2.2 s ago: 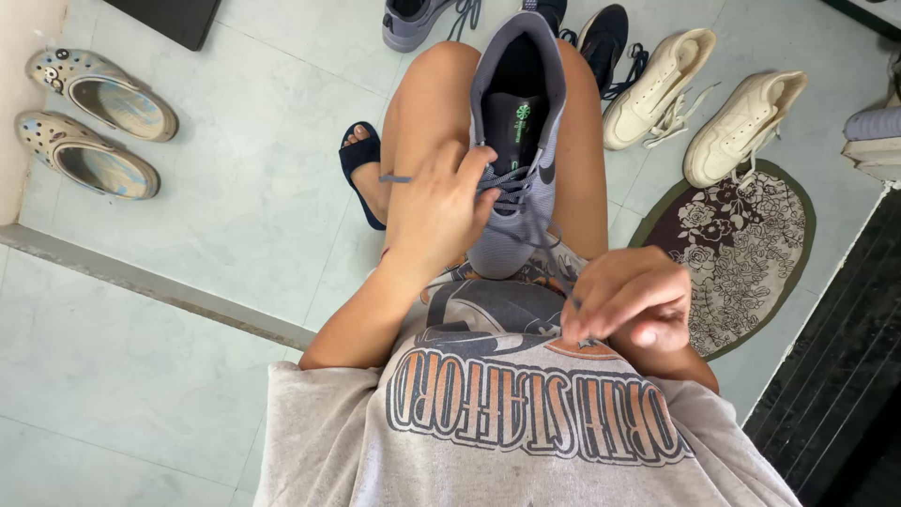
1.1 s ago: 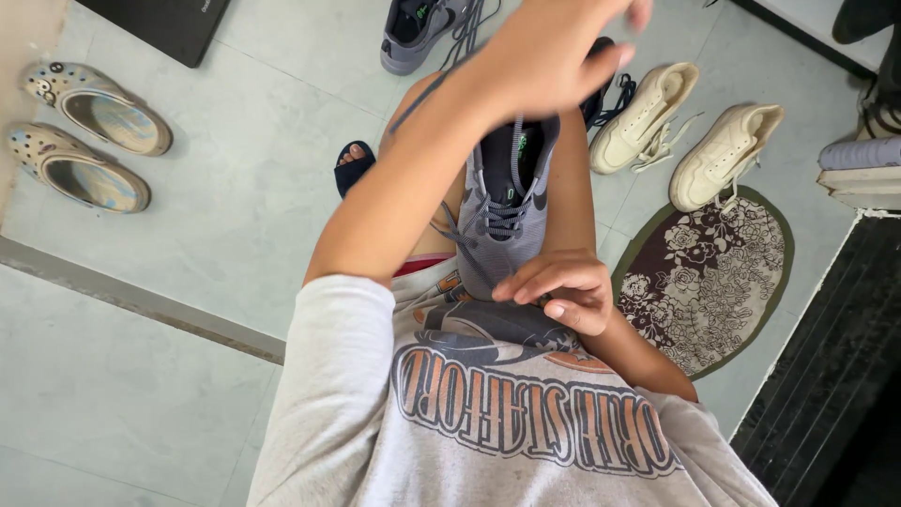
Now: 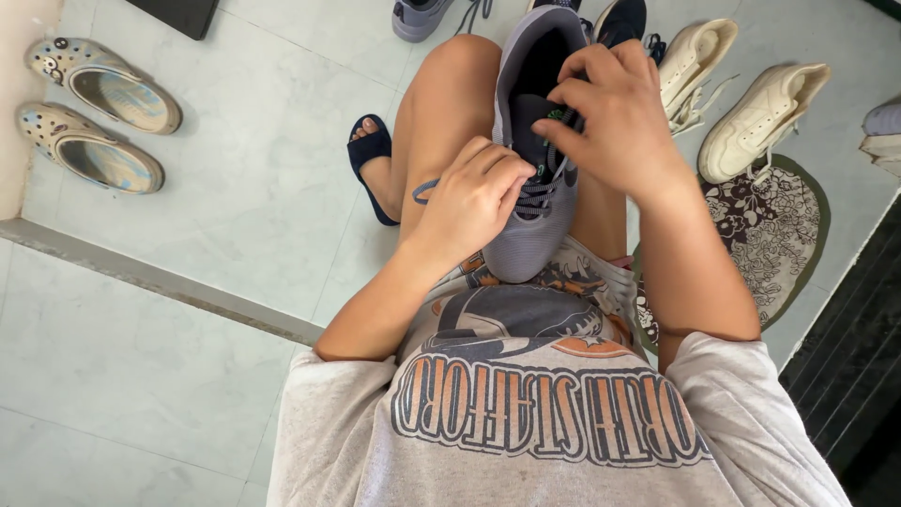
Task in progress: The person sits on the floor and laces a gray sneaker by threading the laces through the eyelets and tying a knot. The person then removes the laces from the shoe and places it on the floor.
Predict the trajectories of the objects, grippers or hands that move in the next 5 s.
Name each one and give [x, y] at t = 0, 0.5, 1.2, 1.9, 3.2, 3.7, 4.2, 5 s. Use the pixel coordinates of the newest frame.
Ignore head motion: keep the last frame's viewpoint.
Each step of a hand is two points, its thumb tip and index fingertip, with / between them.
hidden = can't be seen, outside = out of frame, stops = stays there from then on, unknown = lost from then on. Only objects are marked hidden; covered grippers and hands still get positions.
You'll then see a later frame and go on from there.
gray sneaker: [535, 148] [541, 146] [537, 143] [538, 142] [542, 142] [555, 139] [546, 140] [540, 156]
gray shoelace: [534, 194] [536, 197] [538, 193] [538, 190] [541, 191] [567, 184] [556, 185] [532, 192]
left hand: [522, 176]/[525, 171] [523, 180]/[525, 175] [530, 180]/[528, 174] [529, 177]/[515, 154] [535, 175]/[523, 171] [548, 184]/[559, 183] [553, 181]/[554, 160] [550, 134]/[543, 116]
right hand: [540, 131]/[558, 103] [551, 138]/[562, 114] [536, 131]/[546, 107] [543, 134]/[550, 112] [564, 186]/[570, 167] [585, 173]/[595, 161] [570, 172]/[576, 166] [596, 171]/[606, 155]

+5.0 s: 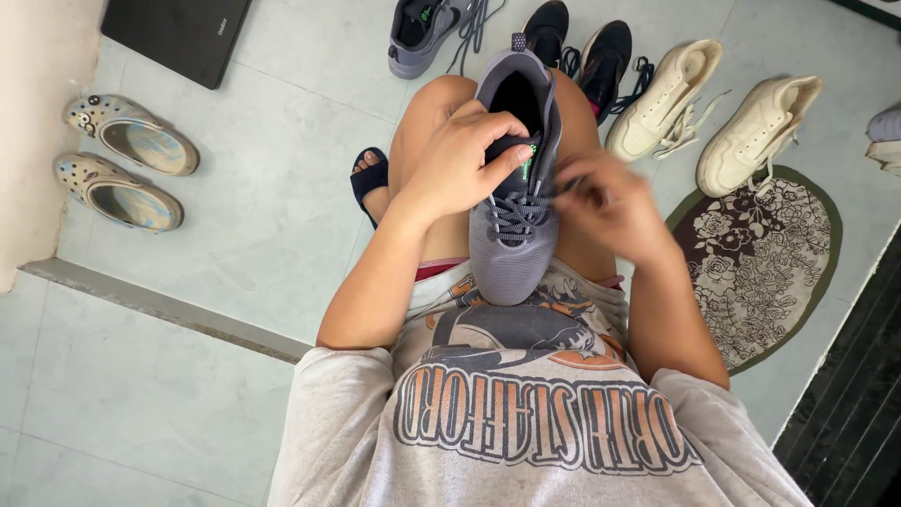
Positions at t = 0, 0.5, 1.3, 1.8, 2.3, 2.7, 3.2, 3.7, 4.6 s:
left hand: [528, 157]/[521, 140] [525, 149]/[522, 137] [521, 212]/[513, 205] [505, 198]/[509, 193] [503, 198]/[504, 189] [502, 197]/[501, 194] [495, 207]/[501, 198] [493, 202]/[491, 197] [491, 204]/[501, 189]
right hand: [580, 188]/[588, 174] [703, 133]/[709, 140] [554, 201]/[558, 186] [569, 196]/[572, 186] [607, 163]/[609, 161] [555, 186]/[563, 174] [540, 203]/[546, 199] [544, 198]/[554, 208] [531, 201]/[534, 205]

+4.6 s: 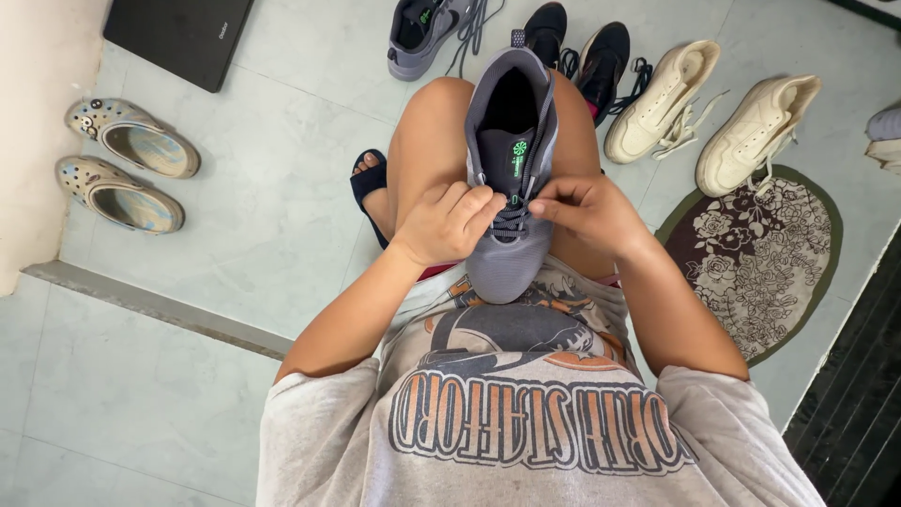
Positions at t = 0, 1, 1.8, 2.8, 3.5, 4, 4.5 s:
left hand: [491, 210]/[501, 195] [518, 199]/[509, 183] [503, 167]/[497, 158] [551, 287]/[548, 271] [496, 309]/[501, 301] [507, 162]/[509, 133] [508, 165]/[511, 147]
right hand: [531, 206]/[533, 211] [565, 122]/[575, 131] [509, 201]/[531, 186] [712, 232]/[687, 230] outside/[887, 194] [588, 200]/[590, 198] [521, 210]/[525, 209]

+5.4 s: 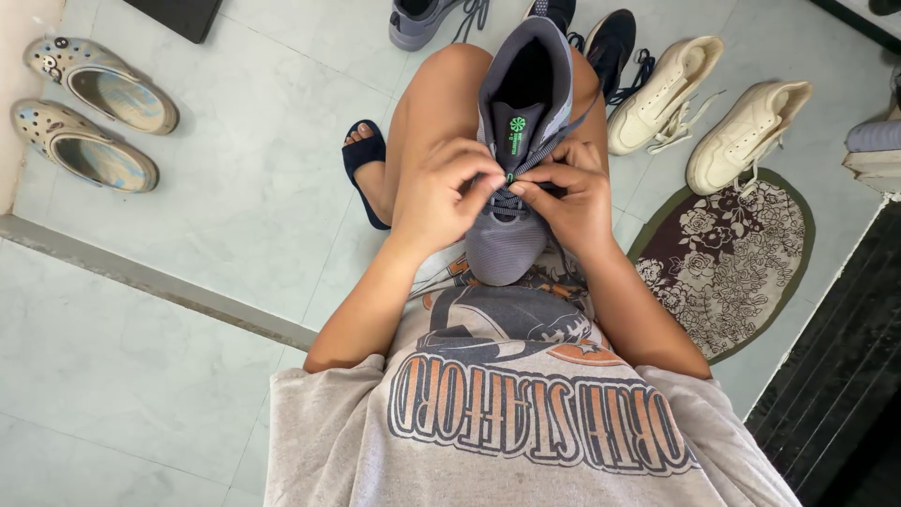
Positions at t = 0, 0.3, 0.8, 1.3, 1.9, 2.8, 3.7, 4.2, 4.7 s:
left hand: [491, 178]/[485, 173] [236, 105]/[227, 110] [500, 187]/[483, 179] [356, 117]/[347, 124] [294, 125]/[270, 126] [356, 173]/[348, 163] [489, 169]/[495, 148] [507, 180]/[499, 171] [492, 175]/[472, 167]
right hand: [517, 190]/[525, 175] [552, 179]/[544, 174] [543, 231]/[553, 209] [526, 221]/[531, 178] [556, 172]/[548, 160] [522, 279]/[522, 271] [597, 188]/[606, 180] [604, 156]/[614, 150] [595, 144]/[608, 145]

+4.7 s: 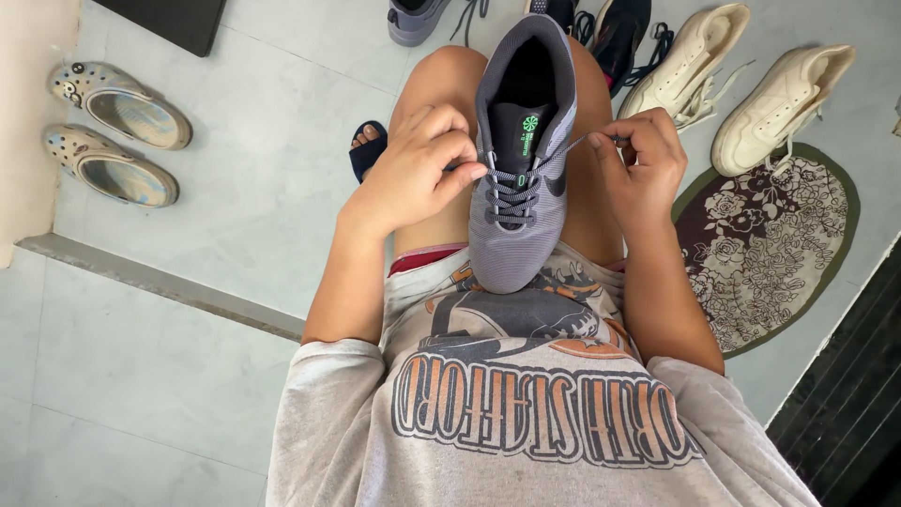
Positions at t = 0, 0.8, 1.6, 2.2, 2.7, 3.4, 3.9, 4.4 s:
gray sneaker: [521, 155] [512, 156] [518, 148] [512, 150] [504, 140] [504, 140] [508, 152] [510, 150]
gray shoelace: [514, 192] [509, 188] [557, 161] [526, 169] [510, 179] [556, 225] [511, 187] [512, 187]
left hand: [483, 173]/[462, 165] [476, 164]/[455, 156] [550, 180]/[547, 157] [521, 194]/[524, 158] [622, 249]/[624, 239] [543, 208]/[543, 202] [513, 163]/[517, 150] [514, 165]/[513, 169]
right hand: [594, 134]/[607, 134] [591, 126]/[602, 127] [733, 128]/[731, 111] [856, 133]/[872, 108] [751, 167]/[751, 167] [693, 147]/[694, 147] [541, 169]/[550, 169] [546, 166]/[557, 169]

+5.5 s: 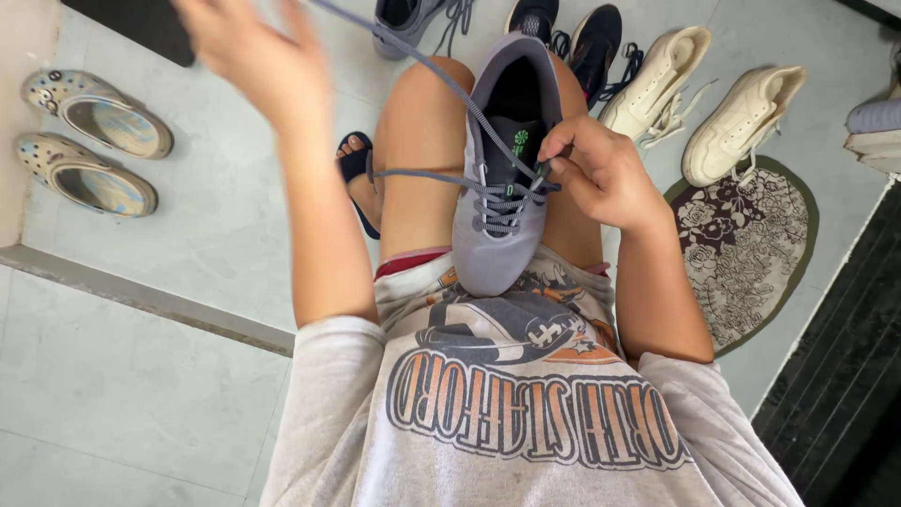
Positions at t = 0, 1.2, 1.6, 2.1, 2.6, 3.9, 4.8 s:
gray shoelace: hidden [510, 201] [501, 211] [499, 205] [497, 203] [510, 186] [468, 188]
right hand: [562, 161]/[557, 149] [555, 187]/[554, 184] [566, 166]/[560, 153] [556, 155]/[538, 147] [559, 160]/[541, 154] [548, 133]/[536, 128] [476, 264]/[479, 259]

